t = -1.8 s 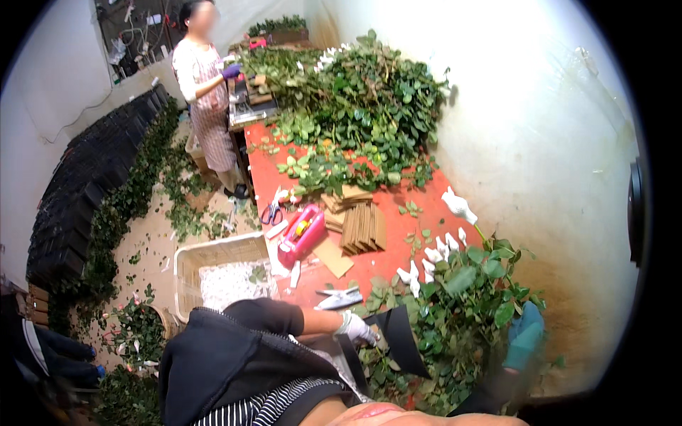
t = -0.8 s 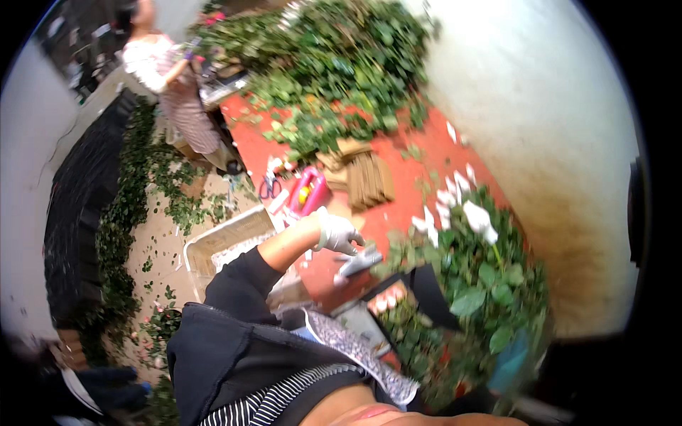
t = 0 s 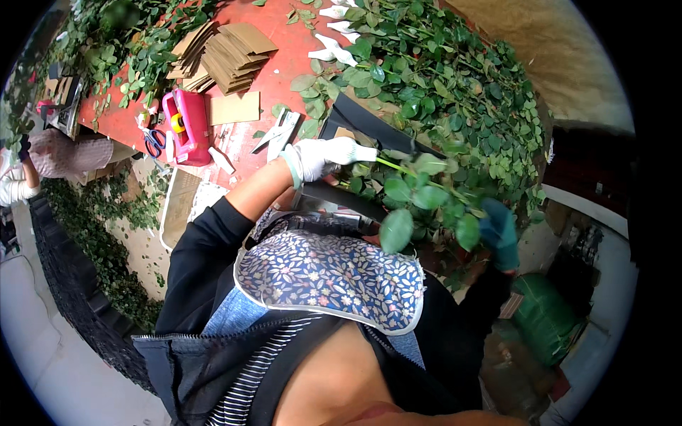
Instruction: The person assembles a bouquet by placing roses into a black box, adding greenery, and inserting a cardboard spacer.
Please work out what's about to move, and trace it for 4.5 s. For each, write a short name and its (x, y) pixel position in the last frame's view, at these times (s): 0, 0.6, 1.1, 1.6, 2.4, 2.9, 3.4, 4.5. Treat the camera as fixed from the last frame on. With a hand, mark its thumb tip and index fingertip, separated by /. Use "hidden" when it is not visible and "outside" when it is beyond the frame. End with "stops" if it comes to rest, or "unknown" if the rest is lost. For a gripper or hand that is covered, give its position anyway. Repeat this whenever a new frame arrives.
pink rose with leafy stem: (418, 183) (398, 168) (391, 164) (387, 163) (373, 163) (379, 153) stops
white mesh bud sleeve: (346, 151) (347, 138) (346, 139) (348, 149) (301, 150) hidden hidden hidden
left hand: (343, 166)/(355, 152) (332, 178)/(351, 160) (329, 174)/(349, 159) (335, 173)/(349, 160) (300, 155)/(305, 151) (338, 168)/(353, 157) (333, 175)/(346, 159) (331, 153)/(345, 146)
right hand: (483, 221)/(486, 203) (442, 187)/(442, 178) (396, 189)/(392, 169) (363, 160)/(367, 154) (364, 148)/(363, 148) (374, 158)/(373, 145) (364, 151)/(371, 149) (363, 152)/(362, 132)

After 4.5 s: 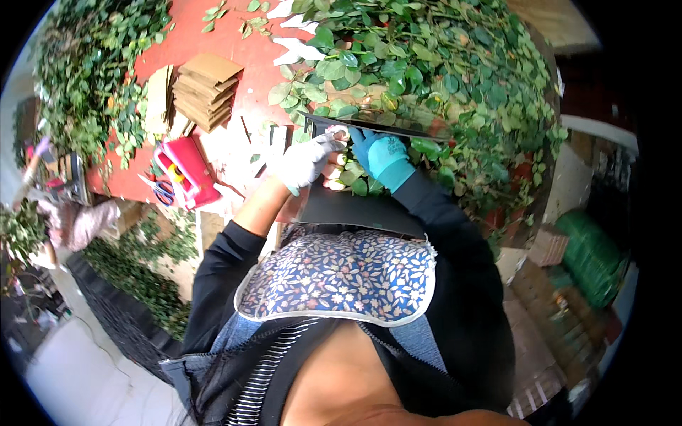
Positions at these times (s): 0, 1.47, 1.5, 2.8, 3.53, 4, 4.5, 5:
left hand: (326, 155)/(339, 143) (327, 170)/(329, 160) (328, 170)/(329, 159) (326, 158)/(330, 150) (340, 161)/(341, 154) (341, 165)/(342, 158) (342, 161)/(342, 156) (315, 164)/(318, 150)
right hand: (360, 143)/(353, 122) (373, 158)/(369, 138) (372, 159)/(368, 138) (368, 162)/(365, 148) (363, 173)/(364, 170) (361, 177)/(367, 174) (360, 182)/(363, 178) (355, 182)/(361, 181)

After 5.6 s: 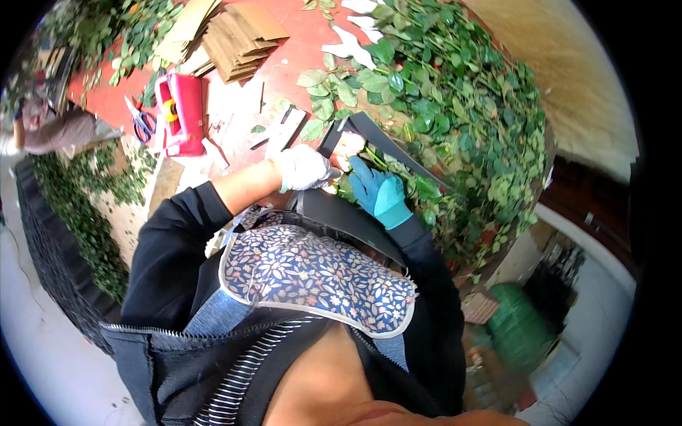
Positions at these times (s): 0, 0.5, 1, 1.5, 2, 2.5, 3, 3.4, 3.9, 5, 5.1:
black corrugated sheet: hidden hidden hidden hidden (320, 147) (309, 106) (289, 281) (456, 239) outside (379, 55) (376, 56)
left hand: (326, 179)/(334, 174) (328, 179)/(336, 176) (324, 177)/(333, 165) (266, 225)/(271, 222) (300, 158)/(318, 125) (303, 107)/(310, 94) (245, 282)/(249, 285) (397, 233)/(444, 219) (322, 45)/(329, 39) (248, 53)/(234, 46) (218, 18)/(198, 12)
right hand: (353, 180)/(353, 157) (361, 166)/(368, 141) (425, 211)/(429, 189) (403, 270)/(402, 259) (286, 284)/(285, 277) (285, 290)/(283, 281) (278, 308)/(281, 304) (453, 299)/(467, 298) (492, 20)/(502, 2) (331, 138)/(330, 80) (327, 140)/(328, 82)

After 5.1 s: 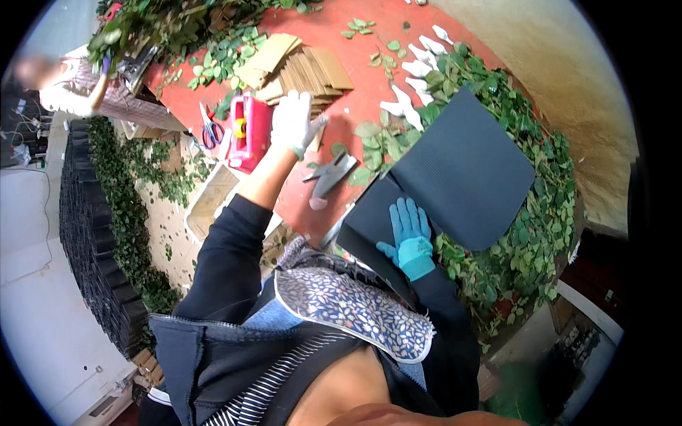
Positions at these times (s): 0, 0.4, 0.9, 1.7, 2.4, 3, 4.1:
black corrugated sheet: (435, 190) (437, 195) (432, 201) (439, 210) (422, 224) (411, 213) (416, 220)
brown cardboard spacer: hidden (320, 67) (342, 180) (390, 215) (386, 232) (375, 233) (376, 237)
left hand: (329, 120)/(311, 103) (329, 71)/(304, 41) (341, 170)/(342, 160) (381, 215)/(380, 205) (382, 223)/(393, 211) (370, 231)/(375, 213) (372, 236)/(376, 218)
right hand: (381, 246)/(395, 206) (382, 250)/(396, 210) (381, 246)/(395, 210) (383, 245)/(396, 213) (436, 222)/(426, 208) (453, 163)/(456, 146) (478, 181)/(477, 170)

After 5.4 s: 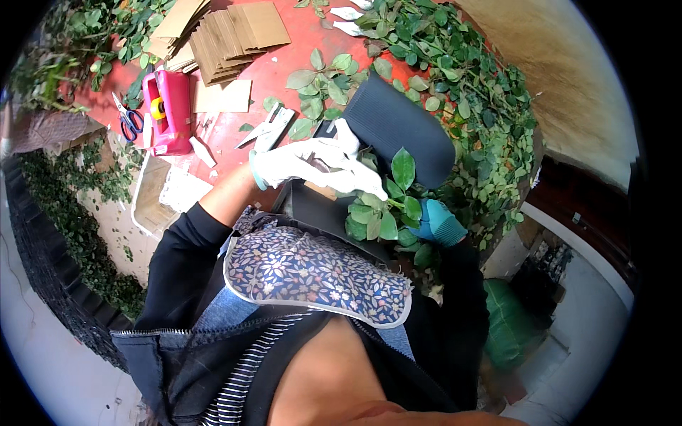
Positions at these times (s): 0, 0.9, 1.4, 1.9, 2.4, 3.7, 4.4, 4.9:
bunch of white-sleeved roses: (392, 202) (381, 206) (385, 208) (370, 199) (365, 204) (355, 197) (372, 203) (374, 196)
pink rose with leafy stem: (407, 52) (407, 52) (407, 52) (407, 52) (407, 52) (407, 52) (419, 55) (625, 189)
white mesh bud sleeve: (347, 13) (347, 13) (347, 13) (347, 13) (347, 13) (347, 13) (347, 13) (379, 11)
left hand: (321, 178)/(345, 153) (302, 185)/(308, 176) (321, 185)/(340, 171) (318, 182)/(331, 171) (322, 184)/(339, 170) (320, 181)/(335, 169) (323, 181)/(330, 173) (322, 176)/(332, 169)
right hand: (404, 224)/(408, 213) (402, 222)/(405, 210) (406, 222)/(409, 204) (391, 207)/(400, 194) (391, 213)/(399, 199) (379, 194)/(378, 183) (429, 67)/(427, 62) (606, 164)/(611, 151)

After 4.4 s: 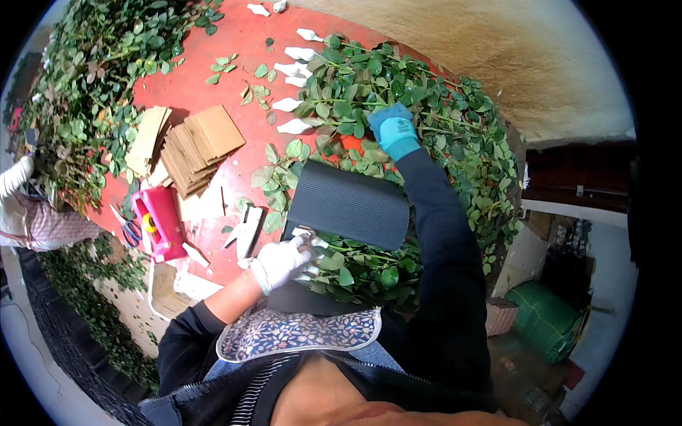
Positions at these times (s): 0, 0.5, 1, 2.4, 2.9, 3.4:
bunch of white-sleeved roses: (357, 272) (357, 267) (359, 265) (348, 272) (338, 276) (339, 285)
pink rose with leafy stem: (368, 115) (606, 144) (405, 121) (363, 248) (358, 248) (352, 252)
white mesh bud sleeve: (287, 105) (304, 99) (332, 91) (323, 228) (318, 232) (307, 232)
left hand: (303, 265)/(307, 256) (301, 260)/(309, 252) (305, 255)/(311, 241) (311, 256)/(318, 246) (304, 257)/(311, 248) (292, 238)/(294, 236)
right hand: (377, 125)/(374, 121) (576, 131)/(576, 114) (447, 144)/(441, 134) (352, 258)/(355, 237) (340, 239)/(343, 238) (336, 242)/(337, 236)

